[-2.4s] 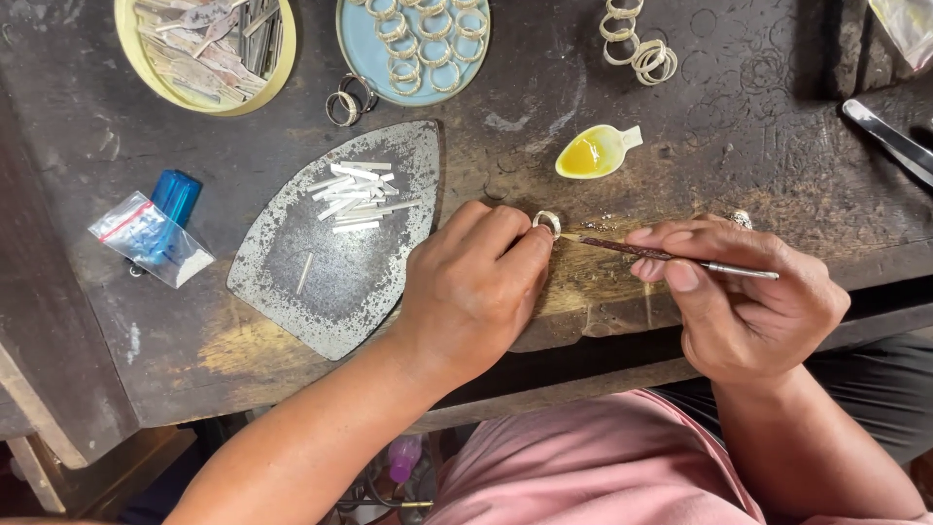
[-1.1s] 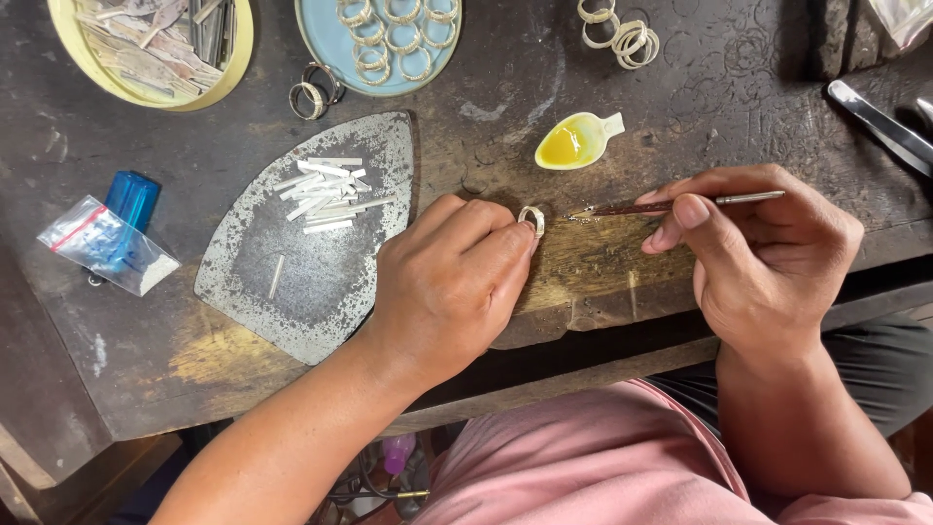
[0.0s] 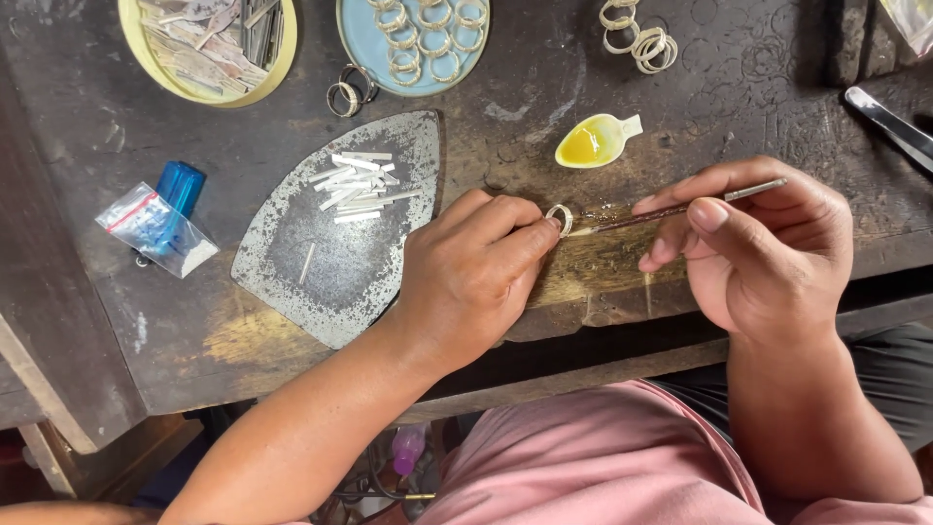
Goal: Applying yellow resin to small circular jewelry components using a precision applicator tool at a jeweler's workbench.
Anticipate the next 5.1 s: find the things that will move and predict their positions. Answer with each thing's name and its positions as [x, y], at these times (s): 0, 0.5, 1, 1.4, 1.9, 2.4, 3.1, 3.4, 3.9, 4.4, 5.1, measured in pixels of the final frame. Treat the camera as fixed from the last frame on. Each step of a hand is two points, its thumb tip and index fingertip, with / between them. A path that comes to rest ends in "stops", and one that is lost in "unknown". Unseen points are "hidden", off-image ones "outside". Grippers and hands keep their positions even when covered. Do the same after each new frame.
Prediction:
thin brown applicator brush: [676, 209] [679, 206] [678, 213] [681, 211] [680, 213] [680, 213] [681, 214] [684, 211] [683, 213] [684, 214] [707, 200]
right hand: [698, 211]/[681, 196] [694, 211]/[680, 194] [692, 220]/[680, 196] [691, 217]/[684, 196] [693, 220]/[686, 198] [686, 220]/[685, 200] [688, 220]/[686, 201] [695, 215]/[696, 201] [691, 215]/[687, 200] [692, 217]/[692, 202] [742, 200]/[729, 189]

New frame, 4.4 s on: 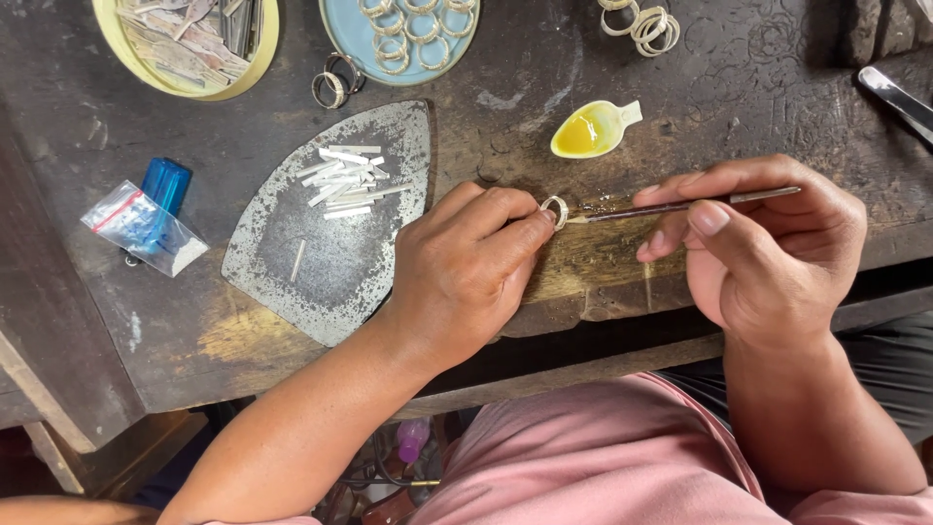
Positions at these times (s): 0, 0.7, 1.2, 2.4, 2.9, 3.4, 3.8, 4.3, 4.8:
silver ring: [555, 211] [558, 221] [564, 234] [565, 238] [565, 239] [564, 234] [554, 238] [546, 243] [546, 241]
thin brown applicator brush: [684, 206] [708, 191] [711, 227] [692, 224] [693, 225] [700, 223] [693, 219] [681, 220] [678, 222]
left hand: [536, 214]/[550, 222] [533, 219]/[549, 216] [544, 232]/[555, 238] [545, 231]/[554, 242] [547, 233]/[555, 244] [544, 232]/[554, 237] [535, 237]/[548, 233] [531, 239]/[543, 226] [534, 236]/[538, 226]
right hand: [691, 208]/[692, 193] [744, 190]/[731, 179] [743, 224]/[721, 219] [715, 228]/[699, 215] [713, 227]/[697, 218] [730, 223]/[712, 212] [728, 221]/[704, 205] [719, 220]/[691, 206] [714, 221]/[688, 205]

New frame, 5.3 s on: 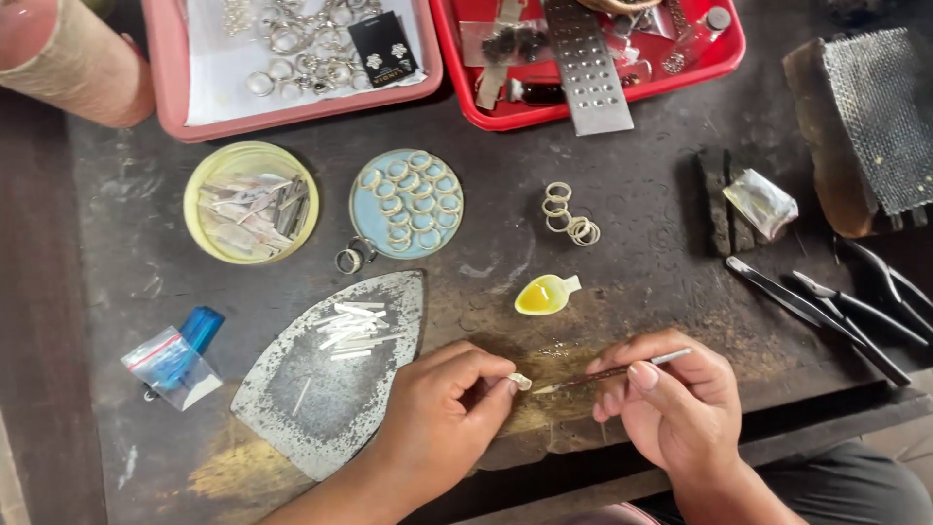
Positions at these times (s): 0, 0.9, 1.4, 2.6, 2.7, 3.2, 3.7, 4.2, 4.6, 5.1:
thin brown applicator brush: [611, 372] [612, 368] [634, 305] [629, 301] [640, 312] [612, 387] [608, 386] [631, 377] [631, 312] [623, 301]
left hand: [512, 381]/[515, 378] [515, 381]/[514, 385] [511, 379]/[508, 385] [505, 377]/[506, 384] [505, 376]/[504, 387] [503, 379]/[498, 394] [501, 378]/[496, 395] [510, 383]/[504, 397] stops
right hand: [636, 372]/[620, 362] [635, 367]/[618, 359] [645, 301]/[638, 300] [635, 293]/[631, 295] [649, 307]/[641, 308] [622, 394]/[624, 379] [615, 388]/[618, 378] [646, 386]/[646, 370] [644, 314]/[632, 307] [627, 299]/[623, 298]

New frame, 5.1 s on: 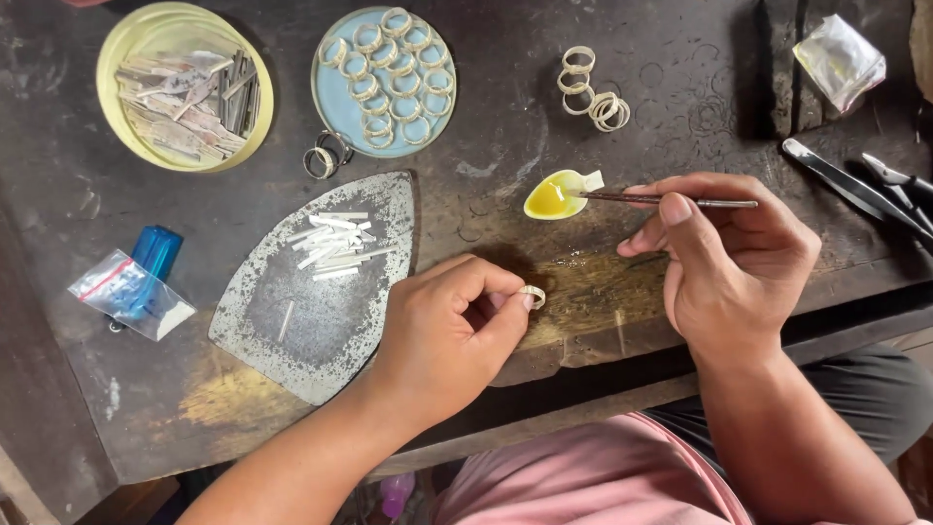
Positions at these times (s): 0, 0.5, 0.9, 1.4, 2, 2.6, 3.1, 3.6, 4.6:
thin brown applicator brush: [662, 198] [652, 203] [655, 205] [653, 307] [644, 308] [639, 308] [640, 309] [635, 310] [651, 261]
left hand: [521, 296]/[516, 309] [520, 298]/[515, 310] [519, 296]/[511, 309] [515, 294]/[507, 313] [516, 291]/[505, 312] [514, 294]/[502, 314] [513, 293]/[503, 310] [514, 296]/[505, 313] [522, 296]/[531, 289]
right hand: [667, 194]/[660, 194] [655, 195]/[652, 197] [662, 202]/[657, 201] [668, 309]/[664, 296] [655, 312]/[659, 298] [646, 311]/[649, 297] [648, 312]/[653, 298] [640, 312]/[643, 298] [664, 252]/[670, 255]

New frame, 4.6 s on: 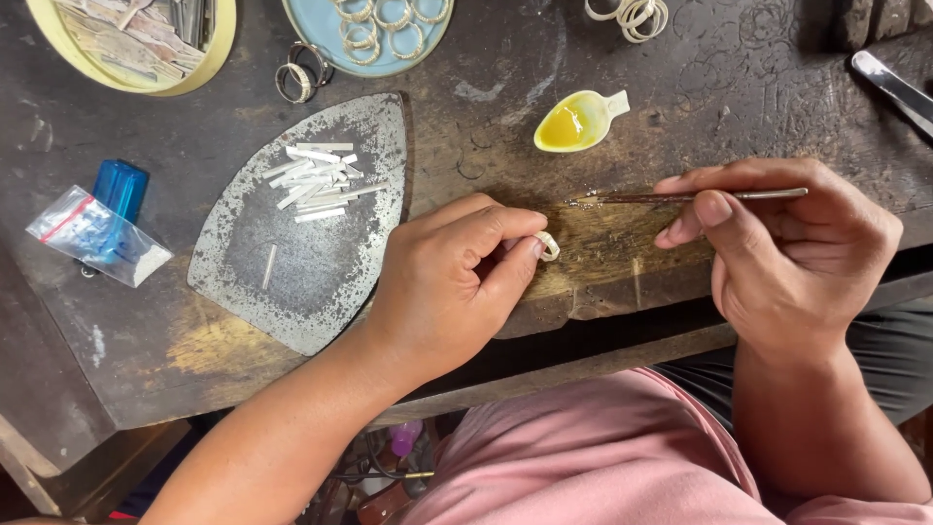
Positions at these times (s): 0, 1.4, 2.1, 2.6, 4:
silver ring: [545, 245] [547, 246] [552, 248] [540, 224] [556, 236]
thin brown applicator brush: [685, 197] [681, 204] [710, 214] [758, 213] [707, 184]
left hand: [534, 237]/[544, 229] [535, 238]/[543, 229] [542, 240]/[559, 227] [527, 217]/[535, 200] [545, 232]/[554, 217]
right hand: [703, 185]/[709, 189] [704, 201]/[704, 196] [730, 195]/[713, 189] [791, 206]/[761, 205] [758, 162]/[729, 166]

